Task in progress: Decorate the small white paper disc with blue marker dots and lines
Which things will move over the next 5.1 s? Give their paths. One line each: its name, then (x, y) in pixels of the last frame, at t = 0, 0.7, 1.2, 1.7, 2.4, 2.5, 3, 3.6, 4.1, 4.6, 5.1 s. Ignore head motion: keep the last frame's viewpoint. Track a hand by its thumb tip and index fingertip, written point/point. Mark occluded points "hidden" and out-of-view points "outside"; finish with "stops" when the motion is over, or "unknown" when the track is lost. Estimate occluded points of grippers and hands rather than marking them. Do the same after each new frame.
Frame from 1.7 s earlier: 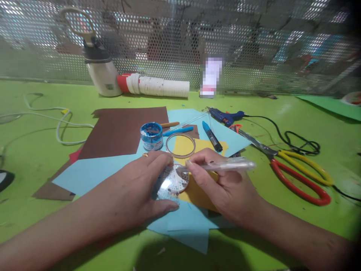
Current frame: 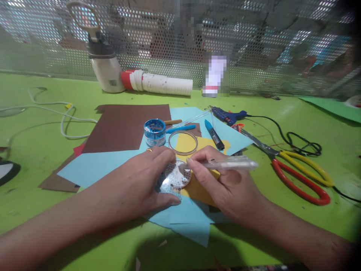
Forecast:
clear-barrelled pen: (221, 166) (225, 167) (228, 170) (230, 170) (222, 162) (218, 166) (230, 153) (225, 159) (230, 157) (233, 157) (229, 158)
small transparent plastic ruler: (169, 180) (170, 180) (169, 181) (169, 180) (160, 165) (163, 168) (171, 179) (172, 180) stops
left hand: (178, 197)/(176, 168) (179, 197)/(176, 169) (178, 195)/(176, 168) (178, 197)/(175, 169) (173, 183)/(174, 142) (174, 188)/(177, 145) (181, 194)/(183, 152) (179, 193)/(183, 157) (178, 194)/(181, 163) (178, 195)/(181, 162) (178, 195)/(178, 168)
right hand: (191, 163)/(191, 171) (192, 166)/(194, 178) (194, 170)/(197, 185) (197, 168)/(199, 183) (201, 157)/(192, 152) (200, 159)/(191, 154) (202, 152)/(195, 153) (200, 156)/(192, 159) (203, 155)/(196, 159) (203, 158)/(203, 167) (201, 159)/(200, 167)

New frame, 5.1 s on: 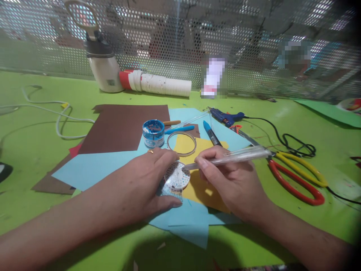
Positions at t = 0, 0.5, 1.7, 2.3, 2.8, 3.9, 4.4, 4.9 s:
left hand: (177, 196)/(177, 169) (178, 197)/(177, 172) (177, 199)/(175, 173) (177, 198)/(175, 172) (178, 198)/(171, 178) stops

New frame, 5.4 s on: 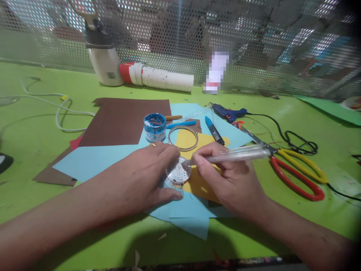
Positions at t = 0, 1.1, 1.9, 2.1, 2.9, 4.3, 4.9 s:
clear-barrelled pen: (227, 157) (232, 162) (232, 163) (237, 161) (235, 159) (225, 159) (225, 159)
small transparent plastic ruler: (171, 177) (172, 177) (169, 173) (161, 170) (165, 174) (167, 176) (167, 176)
left hand: (178, 192)/(171, 172) (178, 194)/(172, 172) (177, 190)/(178, 155) (171, 186)/(173, 153) (171, 190)/(173, 161) (175, 189)/(179, 165) (173, 189)/(175, 162)
right hand: (197, 158)/(195, 166) (201, 164)/(198, 176) (200, 163)/(198, 174) (205, 161)/(204, 172) (202, 156)/(199, 161) (195, 160)/(194, 165) (195, 158)/(193, 163)

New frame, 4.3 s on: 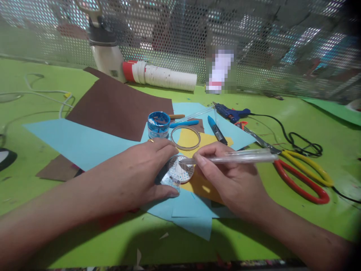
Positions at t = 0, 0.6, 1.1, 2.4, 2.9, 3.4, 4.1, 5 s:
clear-barrelled pen: (229, 159) (229, 159) (229, 159) (229, 158) (227, 158) (227, 158) (227, 161) (233, 168)
right hand: (198, 159)/(197, 165) (198, 158)/(197, 163) (197, 159)/(196, 164) (196, 158)/(194, 164) (195, 158)/(193, 165) (195, 159)/(193, 164) (195, 160)/(194, 167) (198, 167)/(195, 175)

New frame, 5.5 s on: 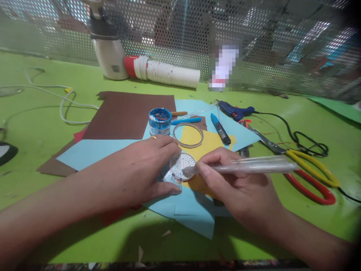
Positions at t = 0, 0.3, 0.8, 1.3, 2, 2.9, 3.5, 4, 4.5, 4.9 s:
clear-barrelled pen: (240, 168) (263, 160) (245, 152) (207, 168) (209, 166) (236, 162) (235, 165) (232, 166) (228, 168) (226, 171)
small transparent plastic ruler: (172, 173) (172, 173) (159, 157) (158, 161) (160, 162) (171, 170) stops
left hand: (176, 185)/(180, 159) (180, 186)/(182, 157) (169, 176)/(174, 136) (164, 176)/(173, 142) (166, 178)/(174, 144) (176, 184)/(186, 150) (176, 183)/(182, 157) (177, 184)/(179, 163) (177, 184)/(183, 158) (176, 183)/(184, 156)
right hand: (200, 166)/(198, 175) (213, 157)/(212, 167) (215, 143)/(205, 137) (183, 182)/(184, 150) (189, 179)/(185, 154) (209, 152)/(198, 147) (203, 156)/(195, 152) (203, 158)/(194, 155) (202, 160)/(194, 156) (200, 163)/(194, 155)

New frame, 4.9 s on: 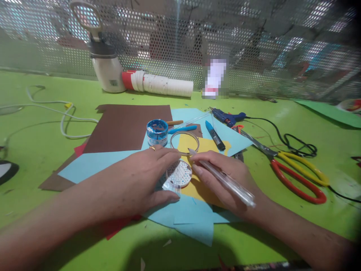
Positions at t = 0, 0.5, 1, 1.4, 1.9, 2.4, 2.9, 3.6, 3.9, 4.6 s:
clear-barrelled pen: (221, 177) (212, 175) (206, 175) (206, 176) (207, 176) (204, 175) (212, 172) (254, 166) (228, 173) (195, 175)
small transparent plastic ruler: (171, 180) (171, 181) (171, 180) (170, 181) (171, 181) (172, 179) (175, 180) (173, 179) (172, 178) (161, 172)
left hand: (176, 192)/(182, 165) (176, 194)/(180, 168) (175, 193)/(180, 168) (175, 193)/(181, 165) (176, 194)/(183, 164) (177, 192)/(183, 161) (181, 193)/(185, 164) (182, 192)/(182, 165) (180, 191)/(181, 164) (168, 190)/(172, 152)
right hand: (197, 170)/(191, 163) (190, 184)/(186, 157) (185, 187)/(182, 157) (185, 186)/(181, 159) (185, 186)/(181, 159) (187, 184)/(181, 158) (195, 174)/(188, 154) (210, 157)/(200, 155) (203, 160)/(196, 152) (180, 184)/(178, 163)

